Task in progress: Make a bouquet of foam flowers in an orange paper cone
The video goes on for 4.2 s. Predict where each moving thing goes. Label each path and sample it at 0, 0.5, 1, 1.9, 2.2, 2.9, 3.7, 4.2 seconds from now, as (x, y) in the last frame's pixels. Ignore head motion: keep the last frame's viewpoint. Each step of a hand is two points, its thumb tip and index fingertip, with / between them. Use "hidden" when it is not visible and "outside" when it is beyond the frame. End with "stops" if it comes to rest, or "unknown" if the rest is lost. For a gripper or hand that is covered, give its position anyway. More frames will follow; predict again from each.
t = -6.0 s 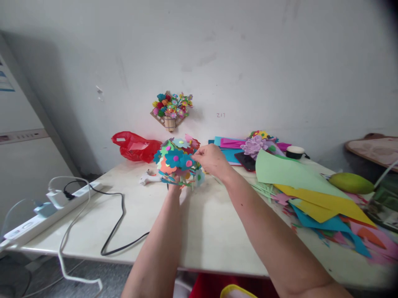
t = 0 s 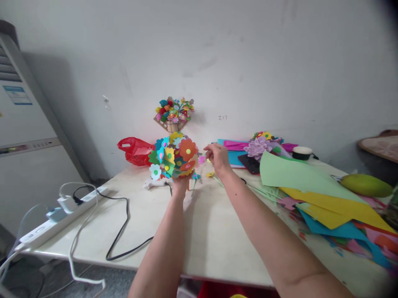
right hand: (207, 146)/(205, 151) (196, 149)/(201, 156) (200, 149)/(203, 152) (200, 146)/(204, 152) (197, 147)/(202, 154) stops

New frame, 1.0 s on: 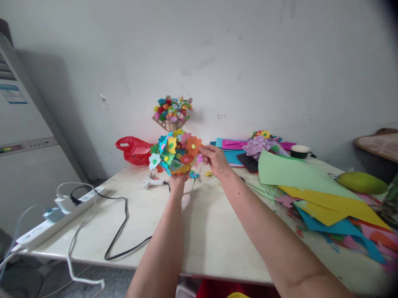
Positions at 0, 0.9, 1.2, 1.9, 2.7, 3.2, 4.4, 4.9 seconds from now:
right hand: (199, 148)/(201, 151) (199, 145)/(202, 151) (196, 146)/(200, 153) (193, 145)/(199, 154) (194, 144)/(203, 152) (194, 147)/(203, 154) (196, 145)/(198, 137) (194, 150)/(193, 142)

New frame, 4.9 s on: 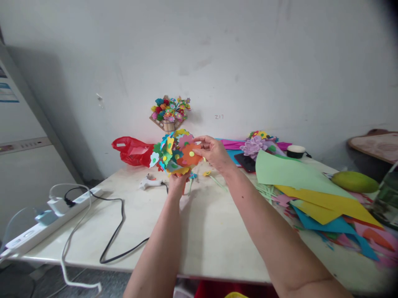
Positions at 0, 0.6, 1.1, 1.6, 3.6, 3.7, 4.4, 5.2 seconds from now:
left hand: (190, 170)/(186, 171) (191, 170)/(187, 170) (192, 171)/(189, 171) (194, 172)/(190, 170) (189, 169)/(184, 169) (188, 168)/(184, 168) (179, 170)/(186, 171) (187, 166)/(183, 165)
right hand: (192, 151)/(191, 142) (193, 151)/(194, 146) (196, 148)/(194, 143) (194, 146)/(197, 148) (194, 139)/(193, 139) (186, 148)/(185, 145) (199, 151)/(202, 160) (186, 187)/(188, 184)

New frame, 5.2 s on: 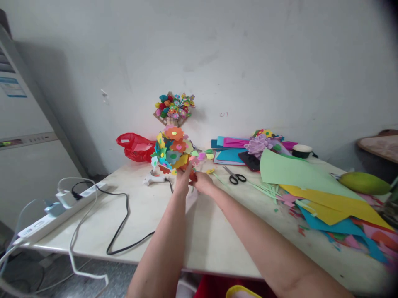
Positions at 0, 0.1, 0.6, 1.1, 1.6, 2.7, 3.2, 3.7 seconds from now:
foam flower bouquet in orange paper cone: (173, 151) (173, 152) (177, 151) (185, 150) (184, 151) (191, 150) (190, 151) (194, 151)
left hand: (192, 163)/(187, 161) (193, 163)/(190, 162) (196, 165)/(195, 167) unknown
right hand: (189, 184)/(192, 181) (190, 182)/(191, 181) (192, 183)/(193, 182) (194, 183)/(193, 186) (205, 167)/(204, 169) (199, 161)/(200, 168) (195, 162)/(195, 173) (203, 157)/(204, 158)

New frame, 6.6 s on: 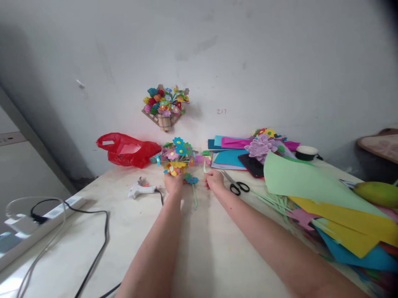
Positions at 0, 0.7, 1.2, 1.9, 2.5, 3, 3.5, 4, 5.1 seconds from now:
black-handled scissors: (234, 184) (234, 184) (234, 184) (228, 176) (228, 179) (216, 196) (214, 194) stops
light green paper stem: (205, 169) (202, 163) (194, 169) (192, 185) (187, 181) (183, 181) (182, 180) (185, 181) (193, 184)
right hand: (205, 174)/(204, 177) (203, 175)/(203, 177) (200, 181)/(201, 185) (231, 180)/(231, 179) (227, 185)/(226, 180) (211, 204)/(218, 207) unknown

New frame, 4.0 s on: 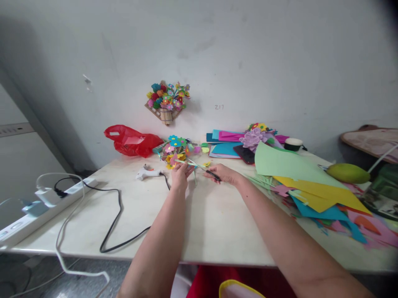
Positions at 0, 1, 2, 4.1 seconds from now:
left hand: (188, 161)/(185, 165) (187, 161)/(183, 164) (193, 168)/(188, 168) unknown
right hand: (201, 176)/(208, 178) (205, 177)/(210, 180) (205, 168)/(210, 171) (206, 173)/(206, 168)

